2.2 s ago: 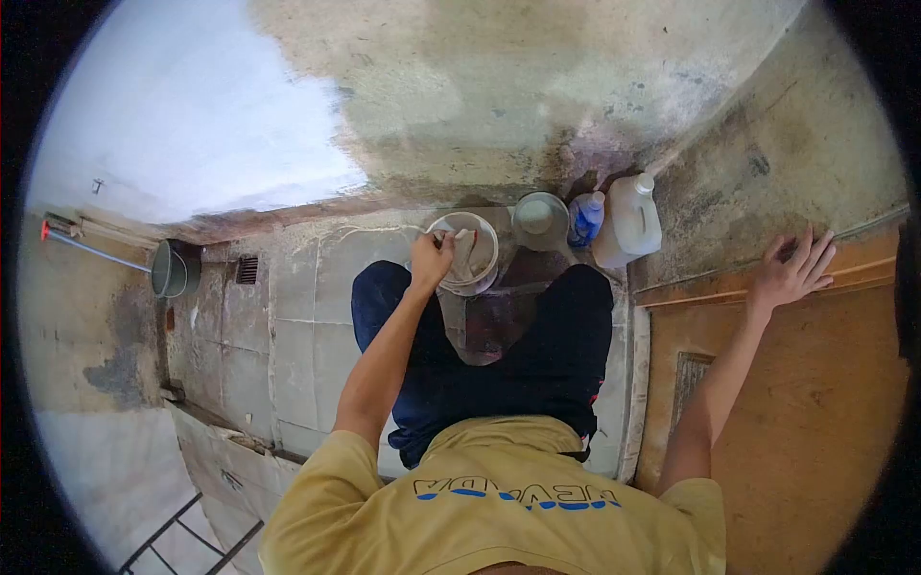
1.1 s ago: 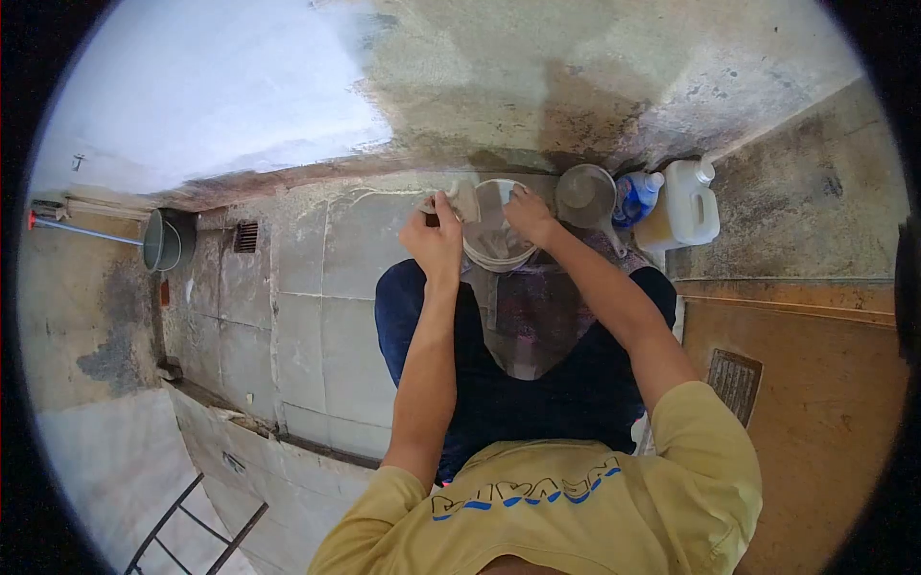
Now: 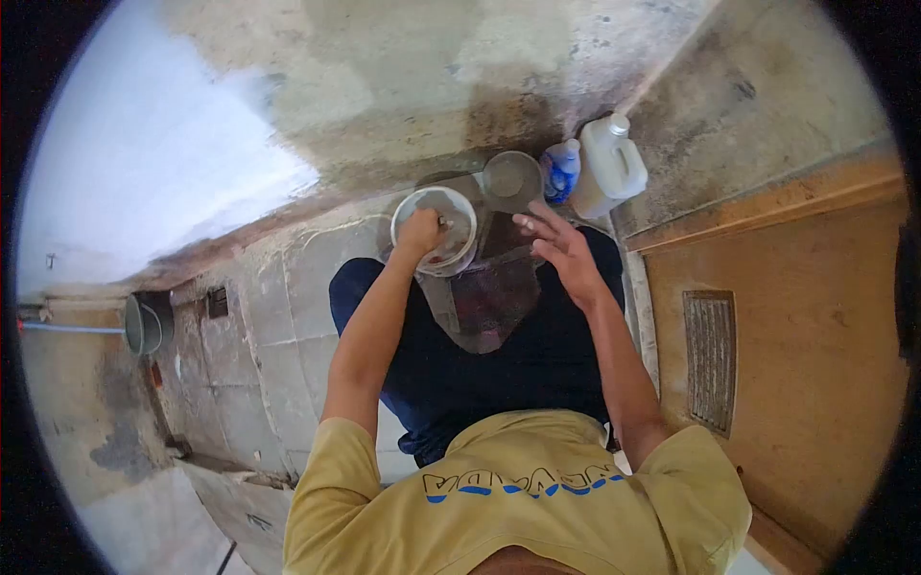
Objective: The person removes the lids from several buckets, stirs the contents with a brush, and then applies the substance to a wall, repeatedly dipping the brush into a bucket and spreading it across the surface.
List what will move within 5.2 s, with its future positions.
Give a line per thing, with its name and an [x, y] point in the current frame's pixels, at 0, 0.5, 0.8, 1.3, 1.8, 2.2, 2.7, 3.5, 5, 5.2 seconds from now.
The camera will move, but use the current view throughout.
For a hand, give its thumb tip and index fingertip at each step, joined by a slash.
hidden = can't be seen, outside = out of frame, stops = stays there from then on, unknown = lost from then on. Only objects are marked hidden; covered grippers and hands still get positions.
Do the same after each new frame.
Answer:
right hand: [532, 242]/[525, 207] [766, 202]/[818, 221] [737, 203]/[790, 216] [728, 218]/[771, 229] [788, 266]/[785, 230] [772, 231]/[778, 210] [739, 237]/[737, 234] [761, 210]/[761, 209] unknown

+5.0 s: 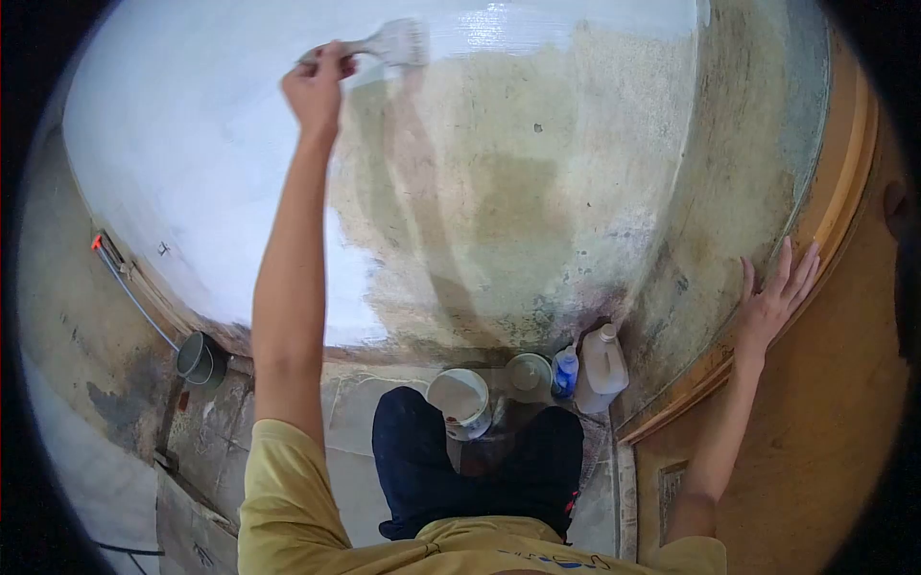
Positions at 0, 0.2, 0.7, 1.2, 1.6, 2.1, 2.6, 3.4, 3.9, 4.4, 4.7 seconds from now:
wide paintbrush: [374, 46] [289, 64] [605, 34] [593, 35] [571, 12] [680, 38] [601, 31] [445, 22] [226, 83] [381, 22] [564, 43]
left hand: [336, 39]/[342, 44] [275, 53]/[279, 58] [614, 33]/[597, 38] [579, 21]/[577, 29] outside/[549, 3] [667, 18]/[667, 33] [579, 8]/[580, 18] [402, 9]/[405, 15] [205, 82]/[210, 83] [383, 21]/[383, 13] [566, 41]/[565, 39]

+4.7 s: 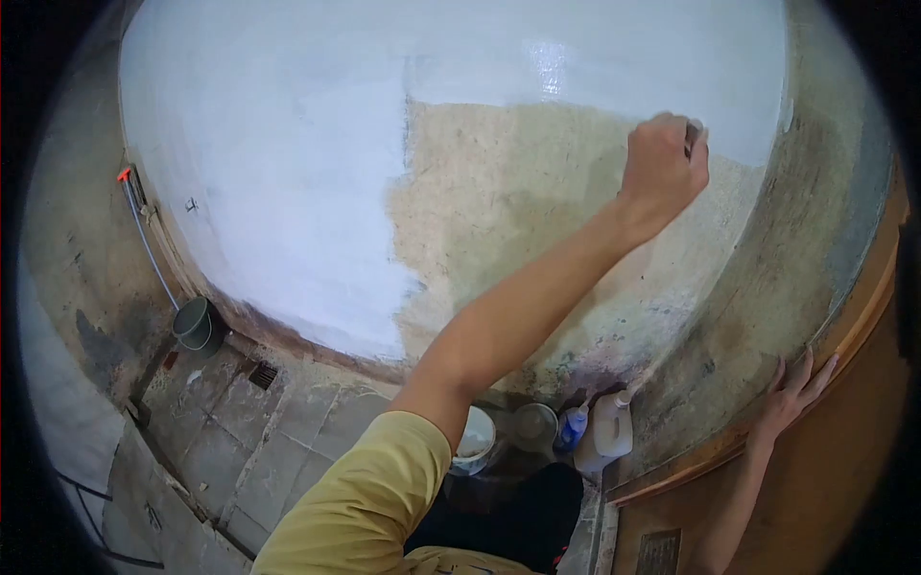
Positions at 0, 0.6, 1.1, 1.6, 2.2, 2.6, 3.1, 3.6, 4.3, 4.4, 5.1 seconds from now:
wide paintbrush: [691, 135] [447, 411] [464, 436] [450, 417] [448, 419] [471, 432] [468, 438] [469, 439] [445, 412] [444, 403] [419, 98]
left hand: [694, 135]/[692, 132] [436, 402]/[435, 407] [469, 432]/[465, 432] [443, 410]/[441, 412] [439, 412]/[438, 414] [468, 433]/[464, 434] [467, 430]/[467, 430] [469, 432]/[468, 431] [419, 405]/[422, 409] [415, 398]/[417, 401] [379, 97]/[384, 102]
right hand: [790, 355]/[814, 341] [776, 346]/[804, 340] [787, 352]/[816, 347] [789, 353]/[817, 351] [786, 353]/[812, 360] [788, 356]/[813, 366] [789, 362]/[816, 373] [786, 357]/[815, 361] [781, 355]/[813, 352] [780, 350]/[811, 348] [786, 356]/[808, 343]

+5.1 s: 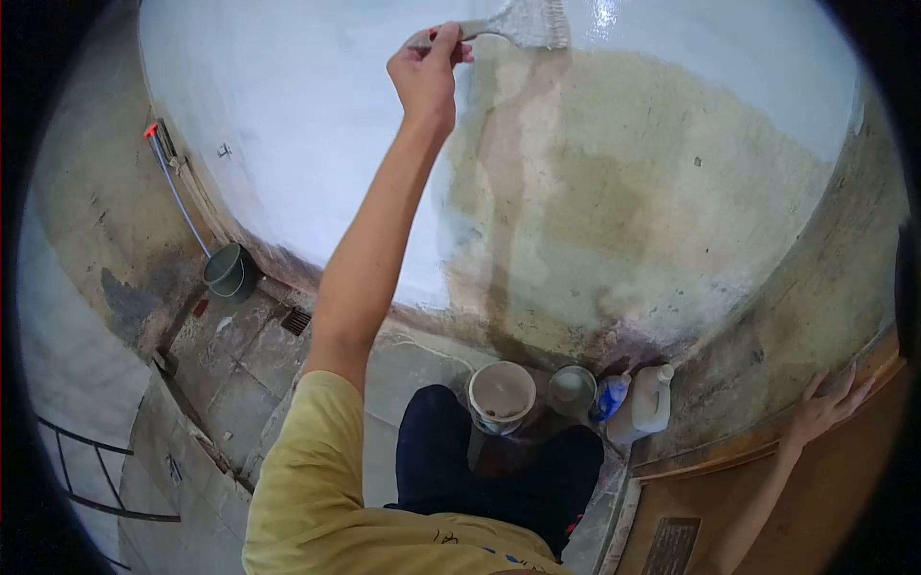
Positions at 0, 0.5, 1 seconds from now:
wide paintbrush: [499, 26] [444, 5] [418, 7]
left hand: [452, 21]/[457, 27] outside/[396, 2] outside/[411, 1]

